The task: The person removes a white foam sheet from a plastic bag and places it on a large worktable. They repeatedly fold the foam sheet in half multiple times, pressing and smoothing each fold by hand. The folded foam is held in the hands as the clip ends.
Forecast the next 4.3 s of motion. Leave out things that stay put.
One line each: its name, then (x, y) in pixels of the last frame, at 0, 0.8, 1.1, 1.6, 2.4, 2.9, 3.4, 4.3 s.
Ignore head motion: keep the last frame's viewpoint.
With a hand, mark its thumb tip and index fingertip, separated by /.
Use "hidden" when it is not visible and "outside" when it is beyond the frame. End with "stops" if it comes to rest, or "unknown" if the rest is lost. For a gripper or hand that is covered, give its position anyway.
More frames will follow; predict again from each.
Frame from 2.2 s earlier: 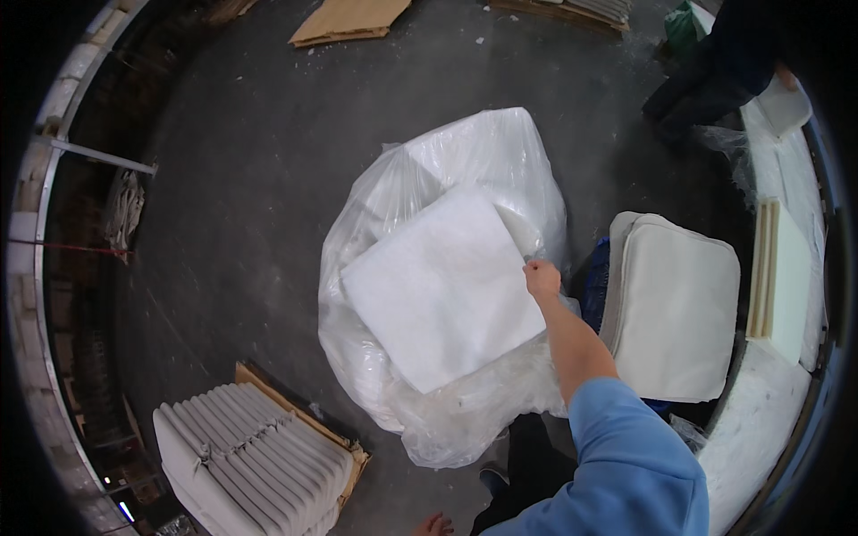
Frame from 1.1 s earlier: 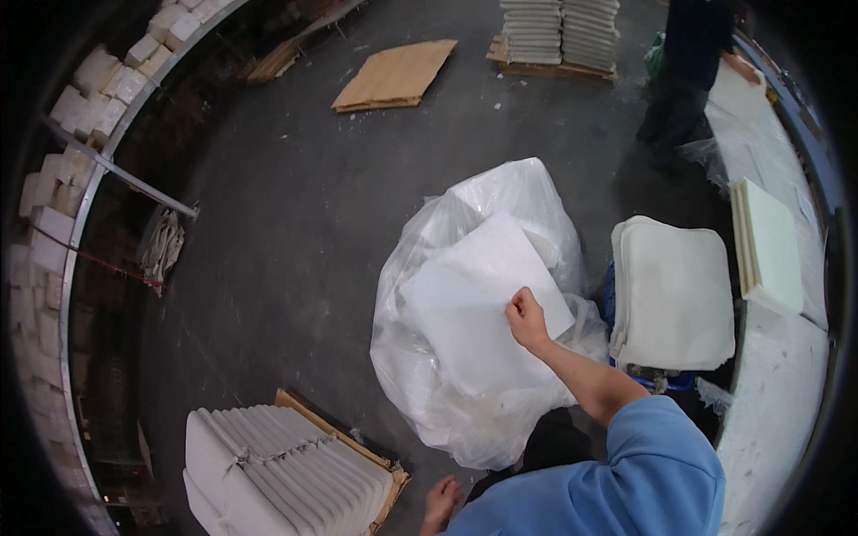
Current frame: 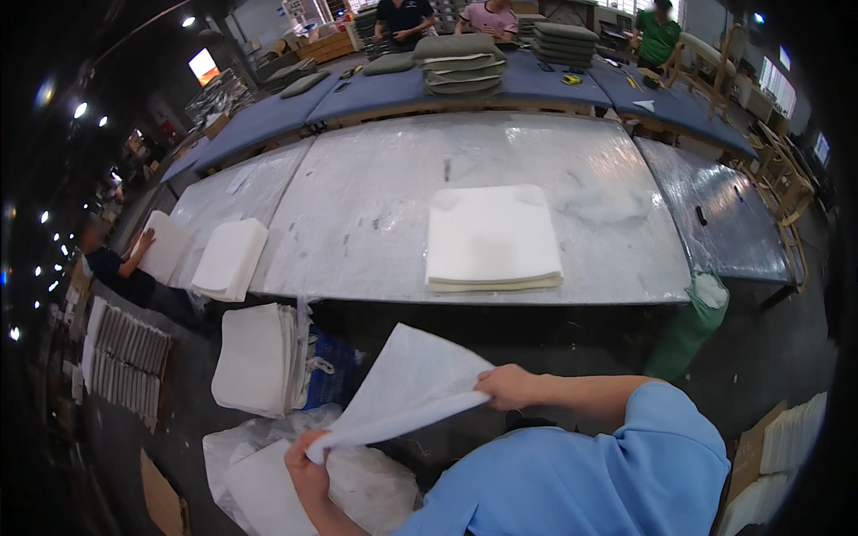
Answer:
white foam sheet: (409, 391) (482, 255) (483, 206) (480, 199) (484, 229) (487, 249) (488, 254) (484, 244)
left hand: (327, 443)/(326, 436) (373, 211)/(374, 210) (387, 159)/(389, 164) (411, 152)/(411, 157) (423, 180)/(413, 186) (410, 254)/(415, 270) (424, 267)/(421, 273) (422, 237)/(421, 251)
right hand: (484, 409)/(475, 399) (597, 208)/(597, 212) (580, 162)/(582, 164) (550, 157)/(553, 161) (553, 186)/(560, 187) (560, 260)/(561, 269) (561, 266)/(564, 270) (556, 235)/(559, 244)

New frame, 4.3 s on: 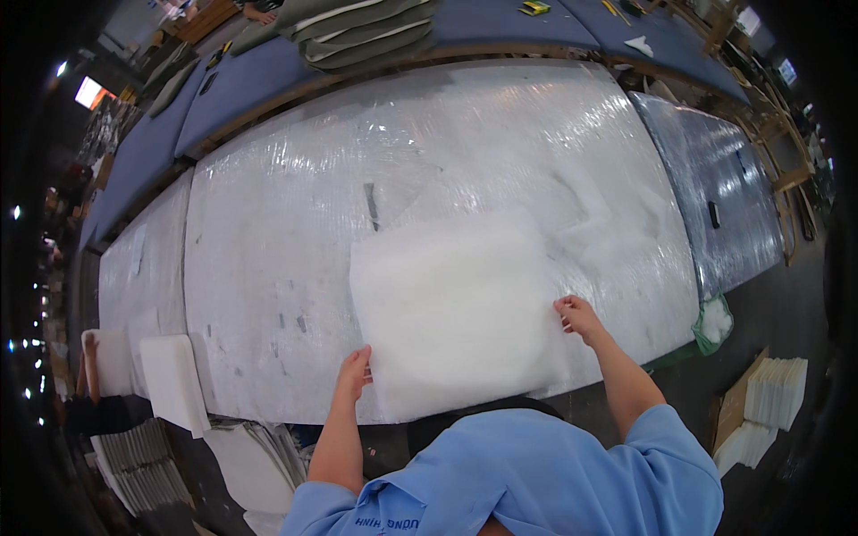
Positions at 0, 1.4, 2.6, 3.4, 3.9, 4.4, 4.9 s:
left hand: (370, 342)/(374, 349) (370, 286)/(369, 295) (341, 267)/(346, 285) (339, 267)/(346, 286) (377, 327)/(378, 329) (357, 298)/(366, 310) (346, 308)/(359, 325)
right hand: (552, 301)/(556, 307) (534, 241)/(542, 254) (540, 223)/(546, 238) (547, 223)/(552, 239) (542, 273)/(549, 282) (541, 252)/(545, 268) (551, 260)/(553, 275)

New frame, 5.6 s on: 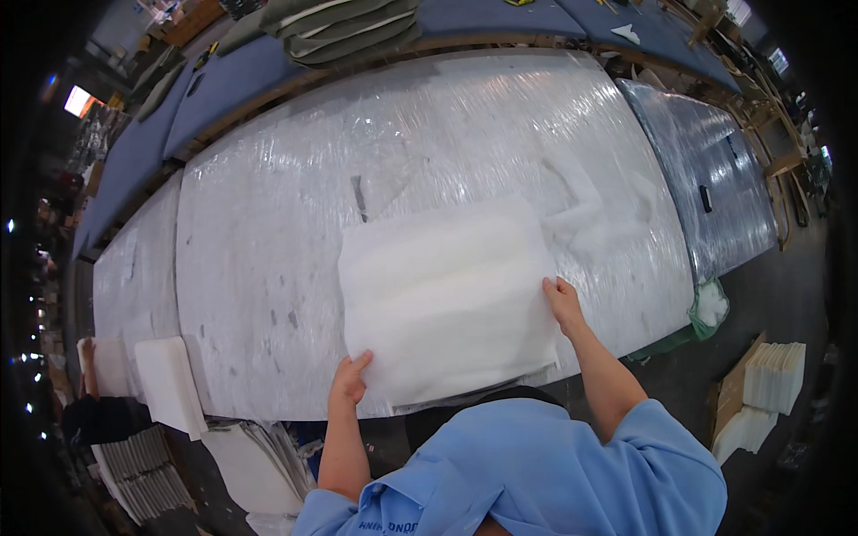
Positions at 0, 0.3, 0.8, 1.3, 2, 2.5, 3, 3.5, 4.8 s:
left hand: (374, 348)/(377, 346) (369, 336)/(373, 336) (356, 324)/(360, 331) (348, 331)/(355, 339) (387, 377)/(390, 373) (370, 359)/(370, 360) (364, 357)/(364, 359) (388, 387)/(389, 390) (382, 372)/(380, 373)
right hand: (538, 280)/(535, 285) (542, 277)/(544, 289) (541, 271)/(544, 287) (544, 272)/(547, 286) (546, 316)/(544, 319) (550, 306)/(554, 317) (552, 305)/(558, 314) (549, 337)/(554, 343) (543, 326)/(547, 318)

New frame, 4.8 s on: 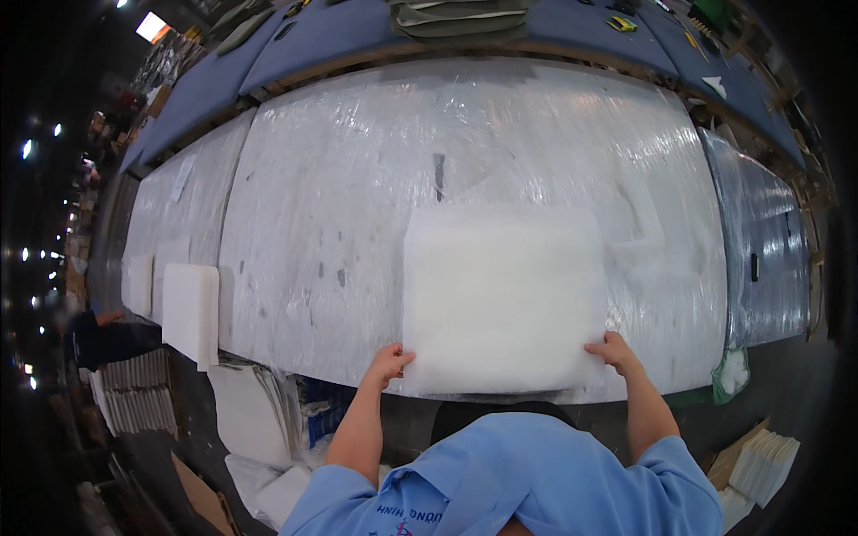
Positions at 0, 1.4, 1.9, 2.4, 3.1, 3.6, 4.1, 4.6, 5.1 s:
left hand: (418, 349)/(415, 350) (421, 228)/(420, 240) (402, 222)/(403, 241) (401, 230)/(402, 247) (402, 249)/(417, 270) (398, 251)/(404, 265) (405, 303)/(405, 320) (405, 339)/(405, 352) (402, 349)/(409, 368)
right hand: (584, 346)/(588, 339) (587, 221)/(595, 233) (597, 224)/(597, 239) (598, 234)/(597, 248) (603, 251)/(596, 272) (600, 266)/(594, 280) (598, 305)/(598, 320) (591, 340)/(591, 352) (593, 352)/(594, 363)

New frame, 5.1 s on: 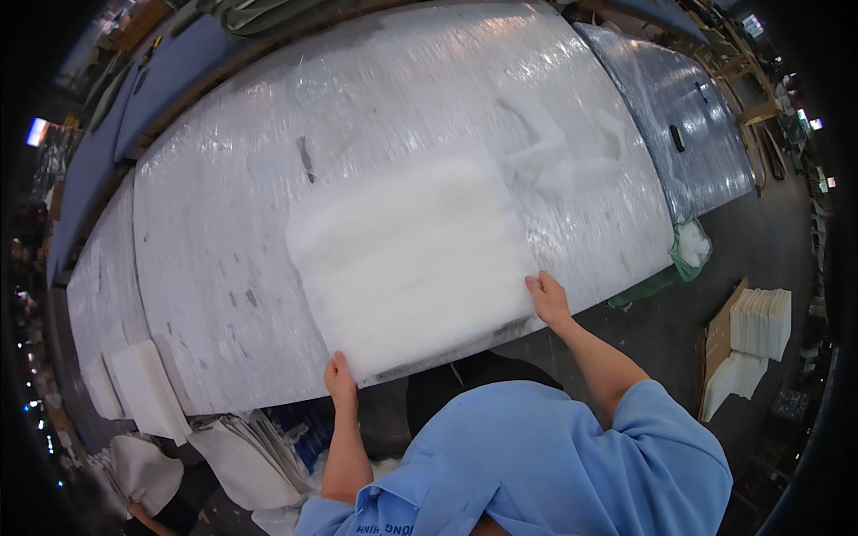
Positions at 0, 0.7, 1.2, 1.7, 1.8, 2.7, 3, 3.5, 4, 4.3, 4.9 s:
left hand: (334, 345)/(350, 360) (342, 345)/(346, 348) (317, 305)/(326, 320) (297, 239)/(314, 253) (300, 227)/(311, 239) (288, 228)/(291, 243) (292, 228)/(296, 244) (319, 280)/(322, 287) (344, 344)/(342, 336) (348, 354)/(347, 347) (342, 345)/(343, 342)
right hand: (530, 275)/(537, 286) (531, 281)/(533, 280) (519, 228)/(524, 243) (502, 169)/(499, 185) (489, 160)/(490, 173) (489, 151)/(495, 169) (489, 156)/(495, 171) (504, 192)/(508, 207) (520, 272)/(520, 270) (526, 282)/(525, 279) (525, 287)/(526, 284)

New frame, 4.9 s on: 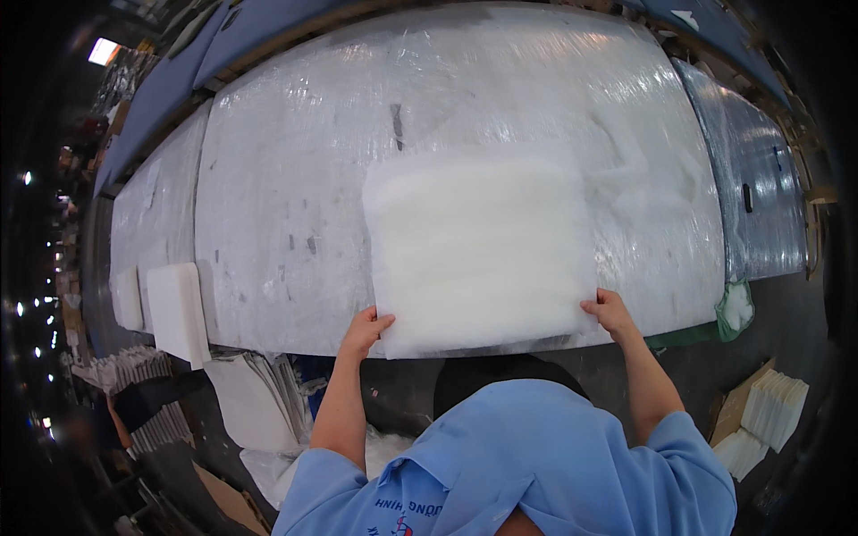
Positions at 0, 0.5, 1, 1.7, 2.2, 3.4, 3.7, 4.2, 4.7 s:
left hand: (391, 312)/(392, 310) (381, 287)/(385, 297) (369, 266)/(380, 278) (383, 269)/(386, 280) (397, 302)/(382, 293) (413, 318)/(388, 304) (408, 314)/(390, 302) (381, 313)/(385, 322) (375, 309)/(374, 319)
right hand: (579, 302)/(580, 299) (591, 267)/(591, 271) (590, 240)/(586, 253) (582, 242)/(584, 251) (581, 252)/(582, 267) (580, 265)/(580, 275) (576, 265)/(579, 273) (587, 289)/(588, 300) (588, 288)/(595, 293)

